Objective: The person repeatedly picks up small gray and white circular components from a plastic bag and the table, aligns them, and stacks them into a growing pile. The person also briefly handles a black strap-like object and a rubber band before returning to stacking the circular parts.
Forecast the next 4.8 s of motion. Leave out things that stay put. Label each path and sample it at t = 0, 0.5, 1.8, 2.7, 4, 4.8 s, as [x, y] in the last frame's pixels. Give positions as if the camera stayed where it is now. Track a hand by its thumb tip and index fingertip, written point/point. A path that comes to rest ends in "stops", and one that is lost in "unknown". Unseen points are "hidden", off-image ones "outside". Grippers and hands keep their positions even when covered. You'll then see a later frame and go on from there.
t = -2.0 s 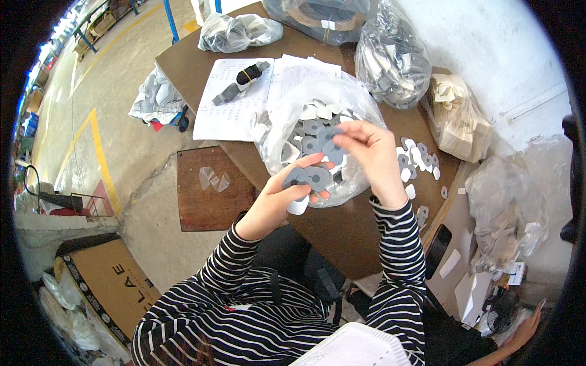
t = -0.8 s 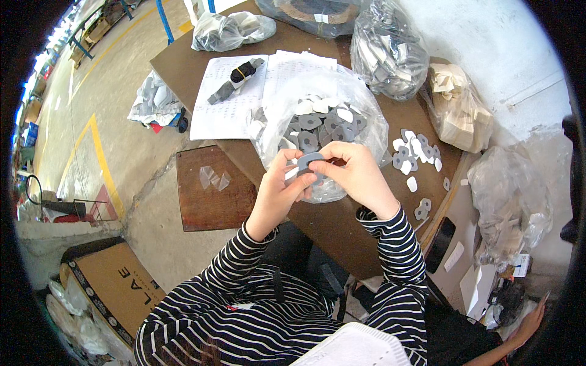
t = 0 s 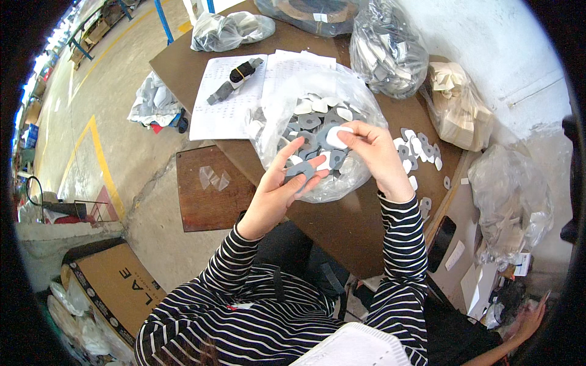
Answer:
stack of gray and white pads: [425, 208] [425, 208] [416, 208] [377, 214] [379, 191] [398, 205]
left hand: [307, 175]/[302, 138] [281, 99]/[303, 96] [383, 217]/[392, 206] [368, 207]/[369, 206] [353, 157]/[362, 173] [382, 205]/[383, 188]
right hand: [339, 139]/[336, 132] [414, 177]/[418, 159] [404, 212]/[409, 205] [398, 212]/[406, 199] [406, 167]/[417, 160] [381, 207]/[380, 194]

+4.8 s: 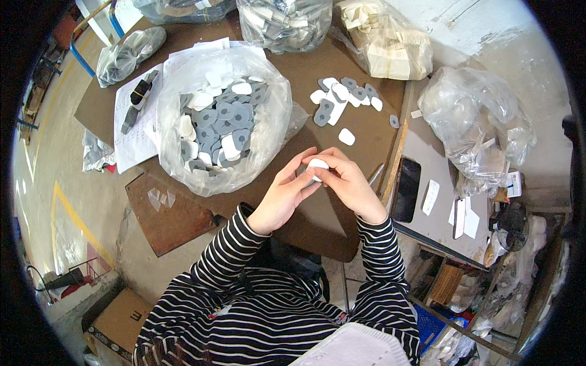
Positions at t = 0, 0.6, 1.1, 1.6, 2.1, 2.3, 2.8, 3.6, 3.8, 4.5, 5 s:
stack of gray and white pads: [317, 168] [302, 174] [292, 186] [292, 175] [284, 182] [284, 179] [296, 193] [314, 153] [307, 151] hidden hidden
small white pad: [347, 136] [347, 136] [348, 134] [297, 165] hidden hidden hidden hidden hidden hidden hidden
gray oval pad: [323, 113] [323, 113] [323, 113] [323, 113] [327, 120] [322, 134] hidden hidden hidden hidden hidden
left hand: [312, 171]/[313, 150] [300, 170]/[306, 161] [295, 175]/[296, 171] [286, 149]/[307, 153] [288, 163]/[296, 168] [283, 155]/[303, 160] [304, 170]/[309, 182] [314, 158]/[314, 139] [306, 157]/[308, 140] [184, 114]/[177, 95] [215, 149]/[222, 137]
right hand: [314, 173]/[308, 159] [326, 156]/[326, 152] [347, 142]/[350, 131] [305, 165]/[306, 153] [323, 121]/[328, 110] [322, 134]/[320, 124] [337, 96]/[343, 83] [325, 146]/[315, 135] [321, 148]/[311, 137] [277, 62]/[270, 50] [345, 97]/[352, 88]

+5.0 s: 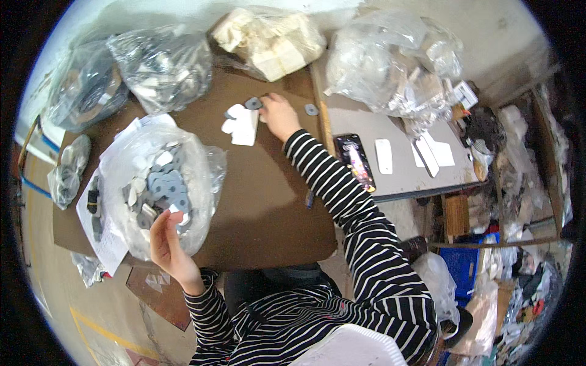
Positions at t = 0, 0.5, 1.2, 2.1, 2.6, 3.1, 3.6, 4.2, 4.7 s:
stack of gray and white pads: hidden [266, 111] [254, 181] [195, 197] [148, 212] [139, 224] [139, 221] [134, 231] [158, 219]
left hand: [166, 223]/[166, 211] [220, 219]/[226, 210] [236, 207]/[235, 192] [193, 201]/[196, 184] [142, 218]/[145, 205] [130, 230]/[128, 216] [137, 224]/[131, 212] [131, 231]/[131, 218] [153, 221]/[157, 207]
right hand: [259, 113]/[262, 101] [260, 114]/[259, 102] [255, 179]/[241, 163] [210, 200]/[198, 181] [167, 209]/[158, 194] [155, 223]/[157, 216] [150, 205]/[142, 191] [226, 127]/[223, 111] [249, 147]/[247, 130]

